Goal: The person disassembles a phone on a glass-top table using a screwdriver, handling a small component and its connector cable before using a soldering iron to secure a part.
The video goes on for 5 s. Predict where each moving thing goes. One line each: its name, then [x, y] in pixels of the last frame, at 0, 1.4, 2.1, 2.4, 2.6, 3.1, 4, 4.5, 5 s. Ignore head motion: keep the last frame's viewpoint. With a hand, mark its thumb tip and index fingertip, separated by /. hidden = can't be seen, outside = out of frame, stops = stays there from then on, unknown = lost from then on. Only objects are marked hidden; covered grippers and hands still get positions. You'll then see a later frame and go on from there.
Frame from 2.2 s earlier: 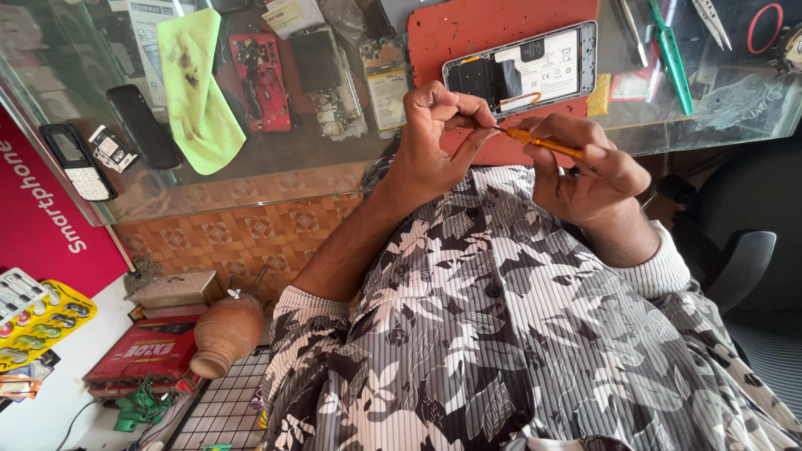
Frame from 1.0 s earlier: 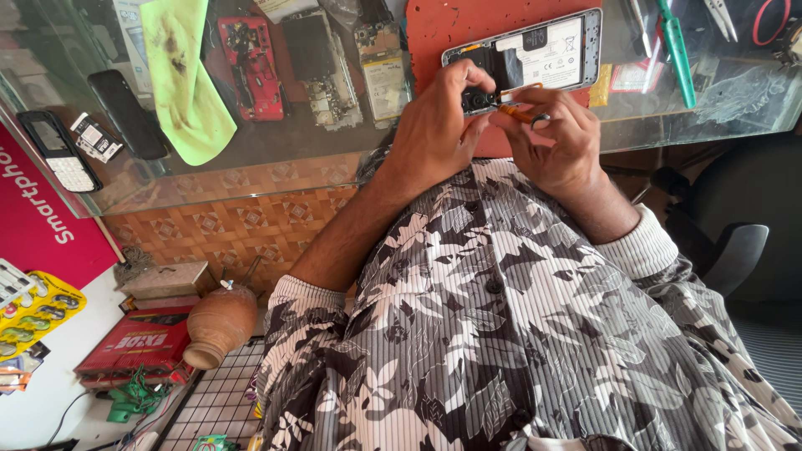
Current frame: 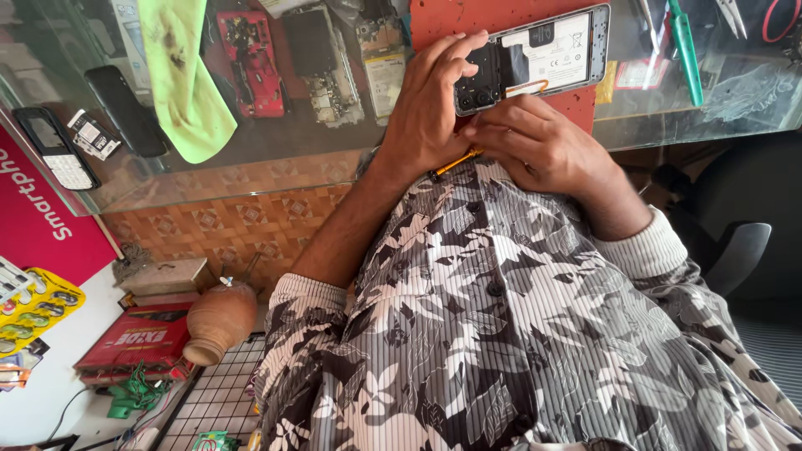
orange precision screwdriver: [459, 160] [537, 88] [518, 102] [510, 103] [514, 103] [511, 94] [663, 6] stops
smartphone with back cover removed: [531, 60] [531, 48] [534, 48] [533, 48] [532, 48] [531, 50] [533, 60] [472, 79] [471, 108]
left hand: [481, 114]/[468, 68] [498, 103]/[468, 40] [501, 99]/[470, 37] [503, 98]/[469, 33] [494, 95]/[468, 32] [497, 100]/[468, 37] [490, 119]/[485, 66] [472, 66]/outside [491, 79]/[466, 58]
right hand: [492, 153]/[476, 139] [524, 91]/[572, 83] [478, 100]/[548, 99] [482, 114]/[514, 101] [493, 86]/[500, 83] [507, 95]/[527, 93] [667, 29]/[670, 12] [505, 114]/[514, 99] [516, 131]/[478, 113]

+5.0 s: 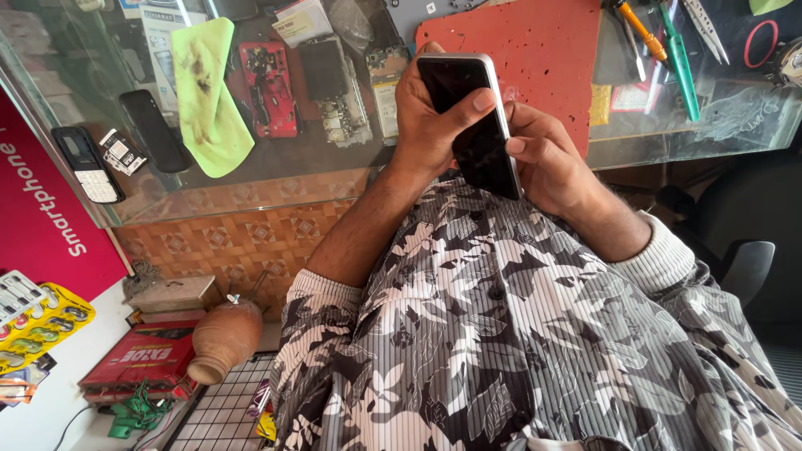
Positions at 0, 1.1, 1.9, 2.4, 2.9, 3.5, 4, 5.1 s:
orange precision screwdriver: [642, 31] [642, 31] [642, 31] [642, 31] [642, 31] [642, 31] [642, 31] [632, 0]
smartphone with back cover removed: [471, 125] [473, 126] [477, 126] [476, 125] [476, 125] [479, 99] [483, 100] [476, 120]
left hand: [489, 99]/[467, 80] [495, 101]/[464, 83] [499, 101]/[472, 84] [500, 100]/[470, 86] [499, 101]/[472, 86] [399, 57]/[462, 31] [345, 63]/[413, 45] outside
right hand: [513, 146]/[478, 130] [515, 152]/[482, 123] [520, 152]/[488, 130] [517, 152]/[484, 125] [520, 150]/[487, 128] [550, 109]/[487, 95] [512, 134]/[507, 107] [621, 26]/[633, 5]

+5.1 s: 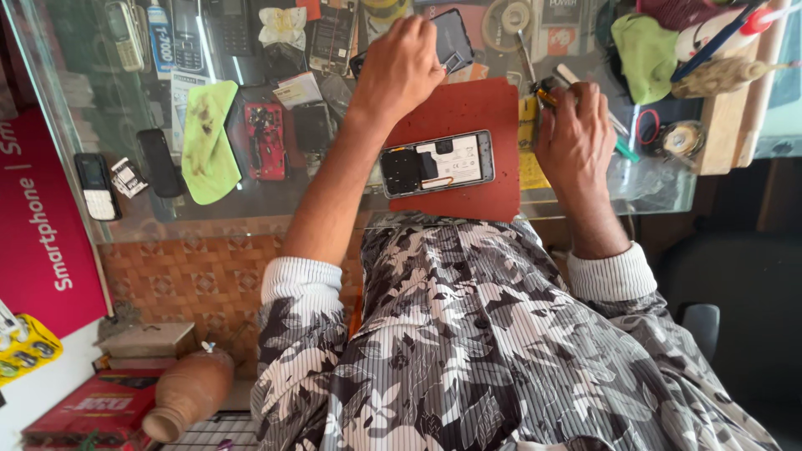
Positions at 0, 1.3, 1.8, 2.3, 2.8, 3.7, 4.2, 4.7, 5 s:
orange precision screwdriver: [546, 96] [399, 182] [399, 181] [386, 179] [402, 165] [388, 165] [392, 170] [391, 161] [393, 163]
left hand: [436, 60]/[425, 40] [410, 178]/[380, 159] [409, 174]/[378, 156] [407, 171]/[377, 159] [411, 164]/[390, 144] [393, 109]/[388, 97] unknown
right hand: [545, 114]/[551, 101] [423, 186]/[440, 179] [425, 183]/[447, 172] [419, 178]/[430, 166] [427, 165]/[429, 159] [406, 169]/[419, 166] [400, 170]/[416, 165] [407, 161]/[417, 155] [407, 165]/[420, 158]

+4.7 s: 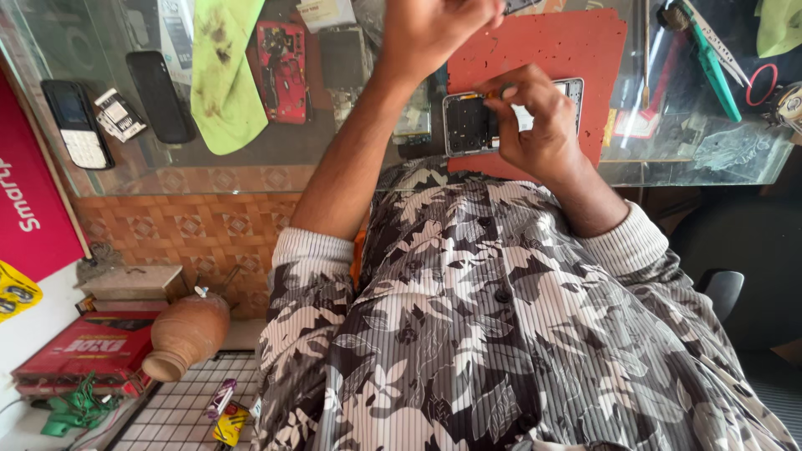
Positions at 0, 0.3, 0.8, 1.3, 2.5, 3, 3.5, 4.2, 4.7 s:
orange precision screwdriver: [499, 93] [497, 96] [530, 121] [518, 121] [513, 123] [504, 118] [499, 125] [519, 123] [507, 128]
left hand: outside/[489, 10] [452, 87]/[433, 67] [476, 122]/[451, 99] [481, 125]/[456, 97] [474, 116]/[468, 91] unknown
right hand: [487, 96]/[516, 87] [484, 100]/[516, 93] [509, 127]/[568, 116] [503, 127]/[546, 120] [489, 128]/[530, 114] [486, 124]/[510, 112] [489, 131]/[516, 124] [489, 121]/[530, 116] [486, 123]/[514, 129]

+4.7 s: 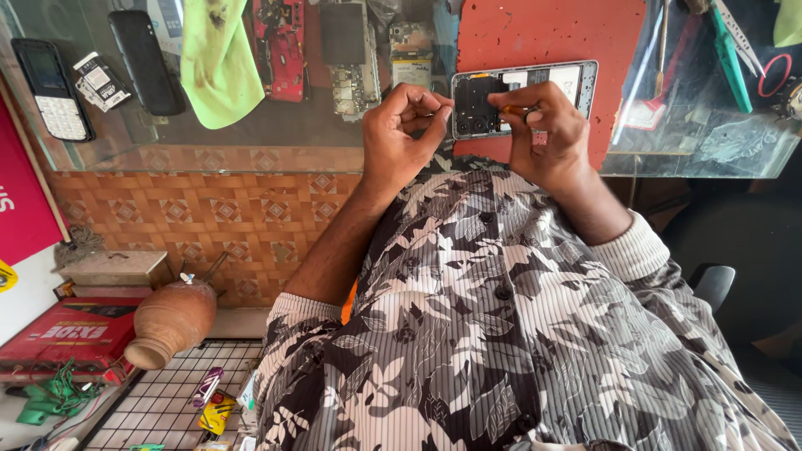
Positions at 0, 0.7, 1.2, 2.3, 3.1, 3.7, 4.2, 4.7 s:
orange precision screwdriver: [519, 111] [607, 78] [528, 104] [500, 92] [494, 91] [493, 82] [494, 81] [488, 87]
left hand: [445, 111]/[432, 108] [470, 99]/[462, 95] [476, 112]/[448, 89] [459, 95]/[454, 71] unknown
right hand: [496, 107]/[528, 112] [579, 76]/[658, 77] [510, 110]/[565, 104] [492, 93]/[515, 89] [477, 100]/[513, 88] [475, 96]/[510, 78] [480, 92]/[514, 77] [477, 95]/[509, 84]

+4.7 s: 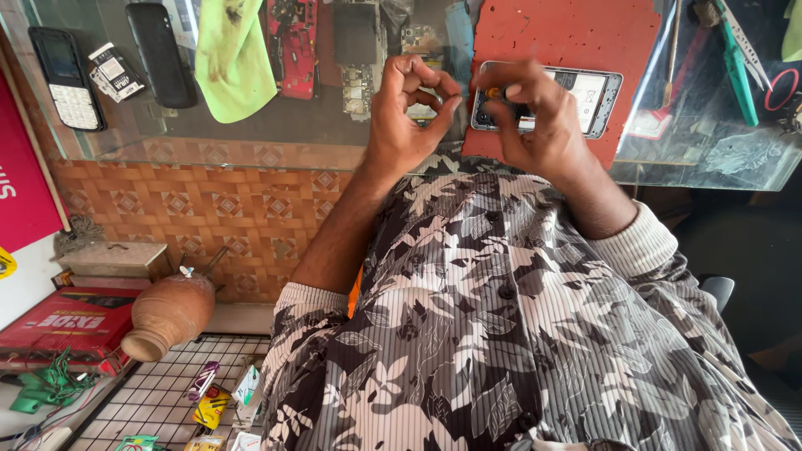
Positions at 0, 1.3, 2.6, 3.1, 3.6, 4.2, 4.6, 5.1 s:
orange precision screwdriver: [499, 93] [518, 82] [496, 85] [502, 79] [551, 48] [539, 118] [512, 122] [494, 124]
left hand: [455, 100]/[429, 74] [483, 85]/[458, 52] unknown
right hand: [486, 100]/[520, 91] [513, 87]/[541, 89] [482, 90]/[514, 83] [477, 81]/[509, 78] [517, 64]/[584, 45] [514, 119]/[580, 120] [496, 122]/[538, 126] [488, 128]/[509, 121]

